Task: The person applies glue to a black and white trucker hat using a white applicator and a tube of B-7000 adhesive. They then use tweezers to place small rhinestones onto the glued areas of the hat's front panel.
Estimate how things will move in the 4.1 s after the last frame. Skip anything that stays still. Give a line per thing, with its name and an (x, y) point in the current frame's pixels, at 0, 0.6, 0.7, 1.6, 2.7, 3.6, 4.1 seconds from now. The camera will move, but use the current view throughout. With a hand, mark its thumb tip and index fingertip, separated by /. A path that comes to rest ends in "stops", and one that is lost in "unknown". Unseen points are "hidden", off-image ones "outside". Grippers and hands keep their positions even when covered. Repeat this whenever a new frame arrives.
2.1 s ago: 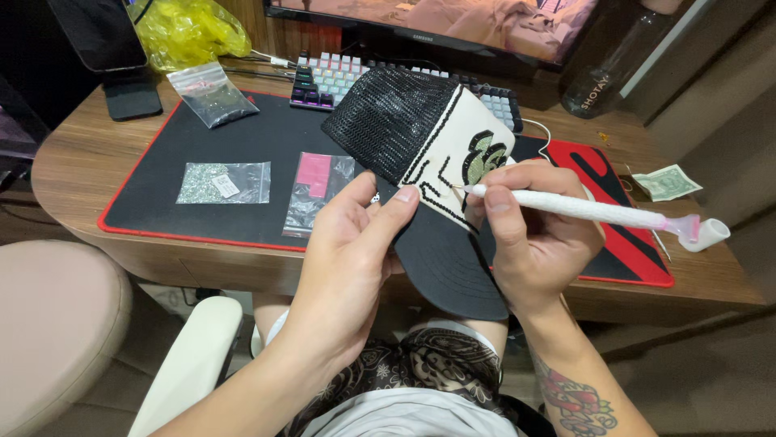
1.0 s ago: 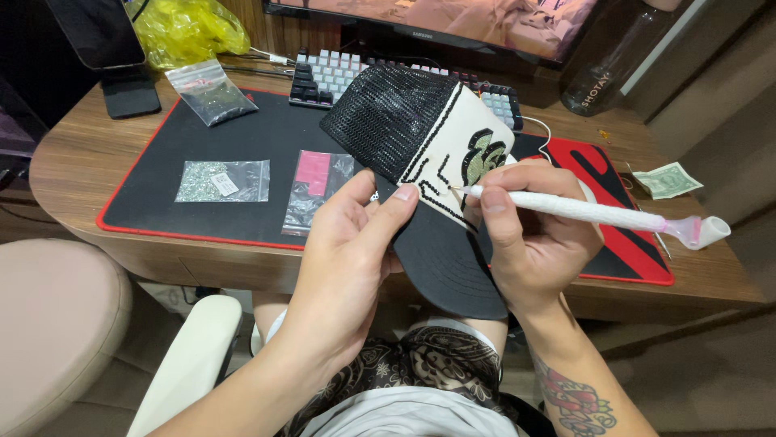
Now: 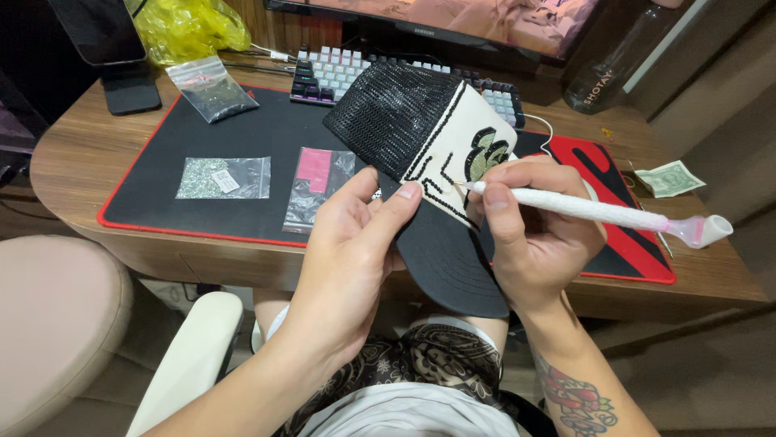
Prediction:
black and white trucker hat: (426, 171) (425, 171) (424, 171) (288, 86) (263, 87) (308, 99) (284, 93)
white applicator pen with pink end: (582, 209) (575, 210) (569, 214) (528, 156) (447, 147) (550, 144) (554, 141)
left hand: (414, 186)/(374, 210) (411, 185)/(376, 202) (411, 184)/(376, 206) (268, 99)/(250, 141) (247, 92)/(247, 116) (312, 116)/(284, 156) (285, 104)/(270, 132)
right hand: (494, 180)/(501, 184) (492, 184)/(497, 182) (488, 189)/(490, 181) (474, 146)/(485, 131) (404, 178)/(403, 182) (533, 148)/(522, 158) (509, 135)/(504, 128)

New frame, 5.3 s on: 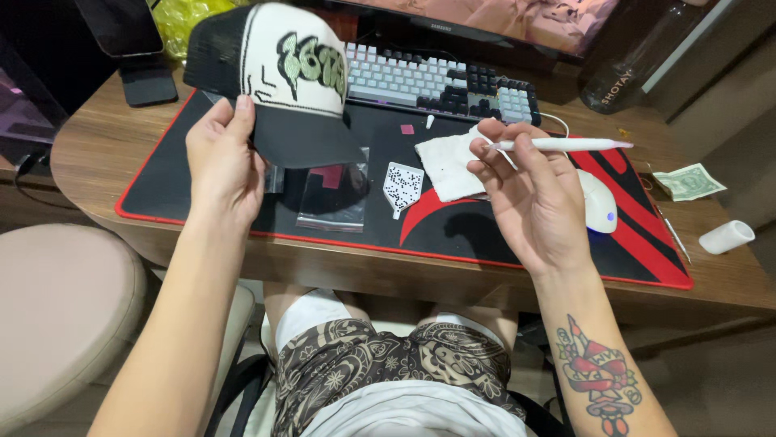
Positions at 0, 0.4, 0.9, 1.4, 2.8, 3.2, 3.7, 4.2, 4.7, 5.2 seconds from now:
black and white trucker hat: (276, 83) (278, 108) (282, 121) stops
white applicator pen with pink end: (558, 144) (552, 149) (547, 166) (582, 179) (604, 171) (616, 182) (610, 191) (606, 200) (624, 214) (613, 210)
left hand: (246, 97)/(244, 122) (247, 136)/(244, 168) (402, 155)/(406, 138) (481, 214)/(482, 188) (479, 237)/(494, 230) (455, 227)/(502, 210) (505, 235)/(513, 225) (505, 251)/(520, 237) (510, 261)/(525, 247) (506, 255)/(521, 244)
right hand: (519, 141)/(507, 136) (512, 149)/(497, 142) (503, 174)/(489, 162) (505, 195)/(507, 184) (550, 179)/(540, 170) (562, 190)/(549, 178) (560, 205)/(546, 197) (570, 226)/(556, 200) (576, 246)/(570, 221) (572, 237)/(559, 214)

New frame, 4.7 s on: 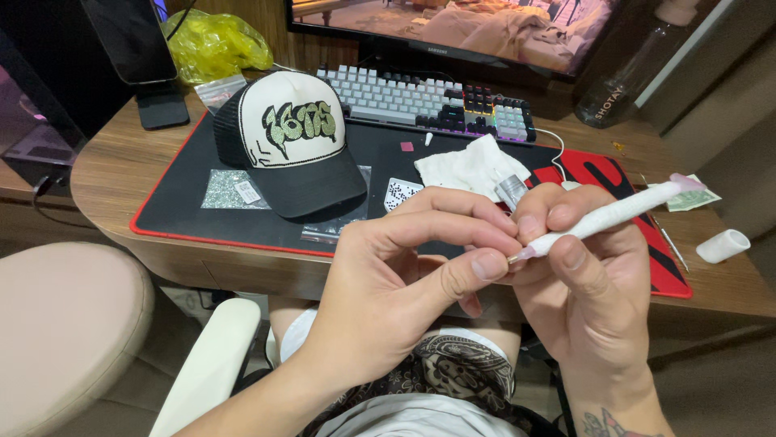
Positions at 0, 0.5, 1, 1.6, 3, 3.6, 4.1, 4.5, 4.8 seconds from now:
black and white trucker hat: (289, 142) (289, 142) (289, 142) (289, 142) (267, 82) (276, 86) (273, 99) stops
white applicator pen with pink end: (601, 218) (592, 215) (665, 179) (542, 156) (500, 169) (448, 153) stops
left hand: (497, 263)/(511, 250) (493, 258)/(508, 247) (460, 238)/(467, 203) (301, 244)/(331, 235) (249, 122)/(247, 97) (252, 121)/(253, 93) (262, 126)/(265, 115) (268, 131)/(271, 106) (268, 132)/(268, 106)
right hand: (559, 249)/(555, 227) (556, 241)/(544, 221) (622, 190)/(616, 172) (494, 154)/(492, 156) (464, 169)/(462, 170) (416, 174)/(418, 179) stops

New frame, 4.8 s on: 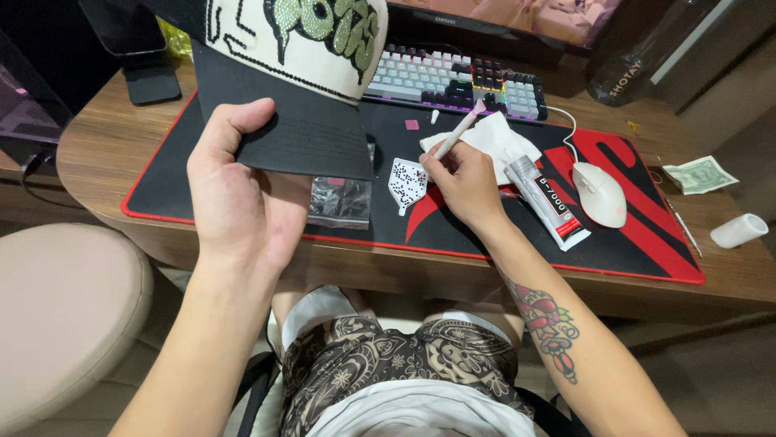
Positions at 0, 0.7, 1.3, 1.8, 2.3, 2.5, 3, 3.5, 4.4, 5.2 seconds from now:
black and white trucker hat: (278, 67) (337, 91) (450, 168) (452, 168) (451, 169) (450, 169) (422, 140) (283, 87) (302, 89) (400, 126)
white applicator pen with pink end: (453, 136) (548, 141) (622, 237) (623, 244) (615, 241) (611, 240) (640, 198) (462, 126) (450, 128) (570, 203)
left hand: (265, 109)/(265, 80) (332, 152)/(316, 146) (441, 262)/(440, 230) (445, 264)/(449, 234) (445, 263)/(451, 234) (446, 263)/(452, 234) (396, 219)/(377, 205) (274, 147)/(256, 172) (295, 153)/(269, 170) (381, 221)/(372, 196)
right hand: (422, 158)/(425, 164) (489, 139)/(487, 146) (515, 196)/(521, 198) (512, 199)/(521, 201) (509, 200)/(516, 202) (508, 199)/(513, 201) (558, 167)/(558, 173) (424, 142)/(425, 151) (418, 153)/(419, 159) (468, 170)/(476, 171)

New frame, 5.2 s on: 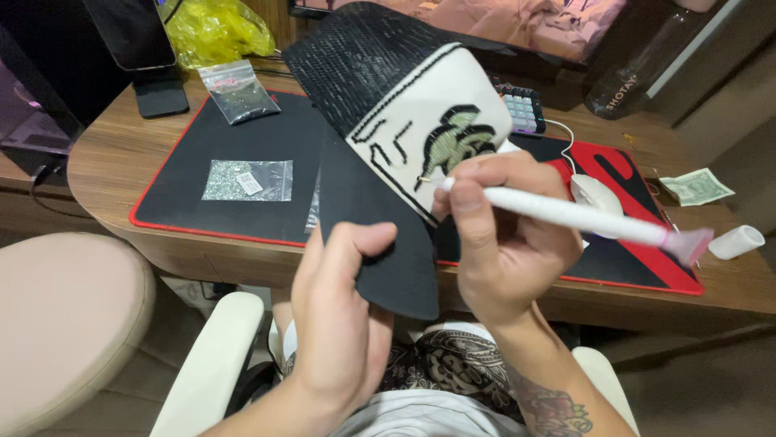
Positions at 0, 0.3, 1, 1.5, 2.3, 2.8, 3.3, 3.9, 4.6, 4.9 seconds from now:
black and white trucker hat: (400, 140) (400, 147) (398, 146) (392, 147) (317, 110) (331, 113) (332, 113) (335, 117) (386, 140) (388, 141)
white applicator pen with pink end: (564, 214) (558, 237) (554, 231) (549, 206) (440, 134) (436, 136) (435, 137) (492, 133) (521, 176) (521, 183)
left hand: (382, 230)/(374, 206) (400, 251)/(392, 209) (400, 253)/(396, 212) (394, 242)/(386, 199) (301, 165)/(292, 163) (312, 169)/(303, 171) (314, 169)/(306, 171) (320, 171)/(311, 172) (383, 222)/(372, 196) (387, 227)/(377, 191)
right hand: (466, 182)/(473, 183) (461, 198)/(469, 191) (458, 190)/(464, 188) (460, 178)/(467, 177) (406, 153)/(410, 159) (409, 158)/(410, 163) (409, 159)/(411, 165) (450, 139)/(446, 143) (441, 157)/(441, 166) (440, 163)/(441, 166)

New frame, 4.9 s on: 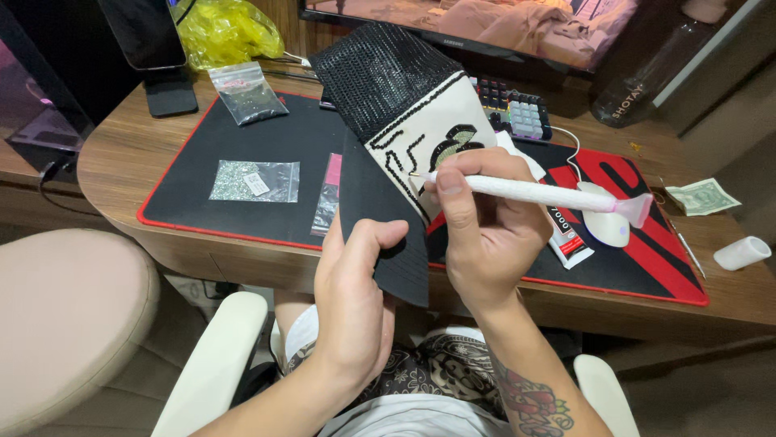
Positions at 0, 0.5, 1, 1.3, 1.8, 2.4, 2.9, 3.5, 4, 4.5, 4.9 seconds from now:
black and white trucker hat: (398, 147) (396, 146) (395, 146) (394, 148) (388, 150) (316, 116) (324, 120) (332, 123) (346, 125) (387, 147) (391, 148)
white applicator pen with pink end: (531, 192) (525, 194) (522, 193) (521, 192) (557, 150) (455, 143) (448, 145) (445, 145) (535, 146) (514, 162) (521, 168)
left hand: (395, 233)/(386, 196) (394, 232)/(385, 202) (393, 231)/(388, 198) (391, 231)/(380, 205) (377, 217)/(361, 214) (307, 185)/(297, 179) (314, 187)/(303, 180) (322, 187)/(311, 184) (342, 186)/(329, 182) (387, 224)/(379, 211) (389, 229)/(387, 205)
right hand: (451, 171)/(451, 173) (444, 170)/(444, 176) (443, 171)/(442, 175) (441, 171)/(443, 175) (510, 139)/(506, 146) (420, 162)/(421, 166) (413, 166)/(417, 171) (415, 167)/(418, 172) (481, 143)/(476, 151) (427, 150)/(430, 154) (437, 157)/(436, 173)

